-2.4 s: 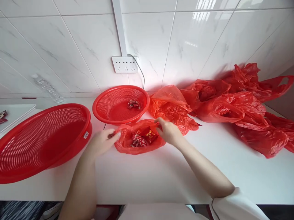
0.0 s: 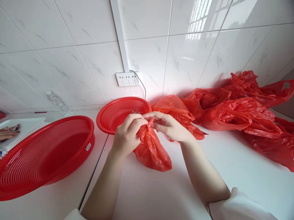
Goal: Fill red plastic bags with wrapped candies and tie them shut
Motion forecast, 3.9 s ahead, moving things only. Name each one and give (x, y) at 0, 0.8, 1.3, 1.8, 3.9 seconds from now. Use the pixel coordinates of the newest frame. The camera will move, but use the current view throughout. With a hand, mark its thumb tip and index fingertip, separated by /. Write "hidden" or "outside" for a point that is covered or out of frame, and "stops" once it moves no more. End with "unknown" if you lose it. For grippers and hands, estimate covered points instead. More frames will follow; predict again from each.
red plastic bag: (153, 150) (157, 142) (165, 140) (166, 148) outside
left hand: (142, 126)/(148, 125) (133, 133)/(135, 129) (129, 135)/(129, 137) (142, 133)/(140, 134) (137, 131)/(133, 129)
right hand: (154, 125)/(144, 117) (178, 120)/(174, 121) (190, 122)/(189, 126) (170, 142)/(162, 135) outside

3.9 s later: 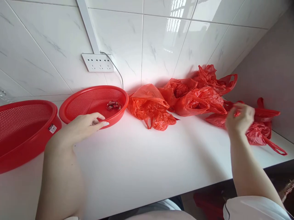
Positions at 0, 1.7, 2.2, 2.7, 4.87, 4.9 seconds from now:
red plastic bag: (255, 117) (224, 123) (224, 123) (224, 123) hidden hidden
red plastic bag: (160, 120) (99, 148) (126, 134) (133, 126) (119, 150) (119, 150)
left hand: (106, 123)/(103, 121) (118, 106)/(116, 119) (132, 131)/(131, 126) (115, 138)/(113, 141) (89, 126)/(98, 137) (82, 122)/(95, 136)
right hand: (243, 113)/(245, 104) (129, 138)/(126, 139) unknown

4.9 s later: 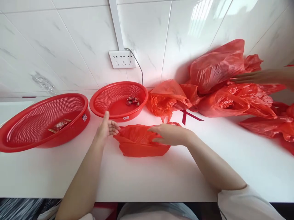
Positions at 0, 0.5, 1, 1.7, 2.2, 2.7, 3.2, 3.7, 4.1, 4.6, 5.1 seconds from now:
small red plastic colander: (119, 101) (117, 101) (124, 93) (131, 87) (126, 86) (129, 84) (129, 88) (129, 85) (127, 84) (136, 85) (141, 88)
small red and white candy: hidden hidden hidden (145, 111) (149, 123) hidden hidden hidden hidden hidden hidden
orange-red candy with gold print: hidden hidden hidden hidden hidden (149, 108) (149, 116) (149, 120) (148, 122) hidden hidden
left hand: (109, 112)/(118, 126) (114, 119)/(117, 118) (121, 123)/(122, 121) (125, 124)/(124, 118) (122, 123)/(121, 120) (124, 124)/(123, 121) (123, 124)/(122, 120) (122, 124)/(122, 124) (122, 124)/(121, 120) (125, 125)/(126, 121) (126, 126)/(127, 121)
right hand: (155, 140)/(151, 136) (156, 144)/(156, 144) (151, 132)/(146, 131) (149, 121)/(148, 115) (151, 119)/(152, 125) (151, 117)/(150, 115) (152, 128)/(146, 120) (152, 122)/(145, 118) (153, 124)/(147, 121) (151, 118)/(147, 116) (154, 113)/(149, 112)

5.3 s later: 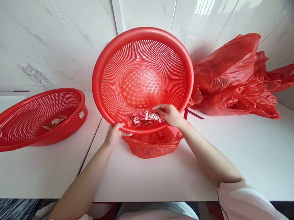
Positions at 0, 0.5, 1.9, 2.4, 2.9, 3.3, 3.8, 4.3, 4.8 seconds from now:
small red plastic colander: (143, 81) (135, 82) (136, 87) (142, 89) (140, 89) (138, 89) (140, 89) (144, 88) (115, 81)
dark red candy with white lettering: (153, 116) (155, 141) stops
small dark brown candy: hidden (147, 114) (151, 113) (144, 139) stops
red and gold candy: hidden hidden hidden (152, 116) (154, 120) (154, 108) (160, 134) stops
maroon candy with white label: (136, 122) (134, 120) (136, 119) (140, 122) (138, 121) (138, 120) (138, 120) (148, 127) (152, 118)
left hand: (125, 123)/(126, 118) (124, 122)/(124, 119) (125, 123)/(125, 120) (127, 124)/(127, 123) (126, 123)/(126, 122) (125, 123)/(126, 120) (126, 123)/(127, 120) (129, 125)/(130, 121) (112, 118)/(111, 117)
right hand: (157, 111)/(152, 110) (154, 121)/(148, 118) (154, 114)/(150, 113) (155, 115)/(152, 114) (153, 125)/(148, 122) (158, 110)/(152, 106) (157, 121)/(155, 122) (151, 134)/(141, 125) (158, 117)/(150, 111)

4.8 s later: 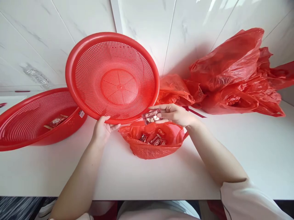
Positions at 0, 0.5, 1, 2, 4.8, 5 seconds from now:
large red plastic colander: (42, 118) (42, 118) (42, 118) (42, 118) outside (11, 118)
small red plastic colander: (113, 79) (113, 94) (118, 97) stops
maroon candy with white label: (152, 116) (150, 123) (154, 125) (160, 132) stops
left hand: (111, 117)/(111, 116) (110, 117)/(112, 115) (108, 111)/(112, 113) (102, 112)/(103, 117) unknown
right hand: (157, 116)/(149, 109) (160, 120)/(159, 124) (164, 124)/(162, 128) (178, 122)/(174, 115) (42, 172)/(45, 168) (48, 191)/(48, 185)

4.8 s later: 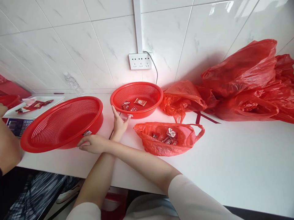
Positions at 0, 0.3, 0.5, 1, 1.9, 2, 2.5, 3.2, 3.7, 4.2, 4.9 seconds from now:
large red plastic colander: (63, 124) (81, 105) stops
red plastic bag: (167, 138) (167, 138) (167, 138) (172, 128) (171, 123) (173, 120) (166, 118) (156, 116) (166, 126) stops
right hand: (79, 151)/(80, 149) (85, 162)/(85, 159) (149, 144)/(140, 141) (206, 113)/(207, 115) (208, 83)/(204, 85) (212, 82)/(209, 83) (208, 82)/(206, 81) (172, 98)/(169, 100) (183, 108)/(178, 108) (183, 101)/(182, 101) (169, 100)/(162, 99)

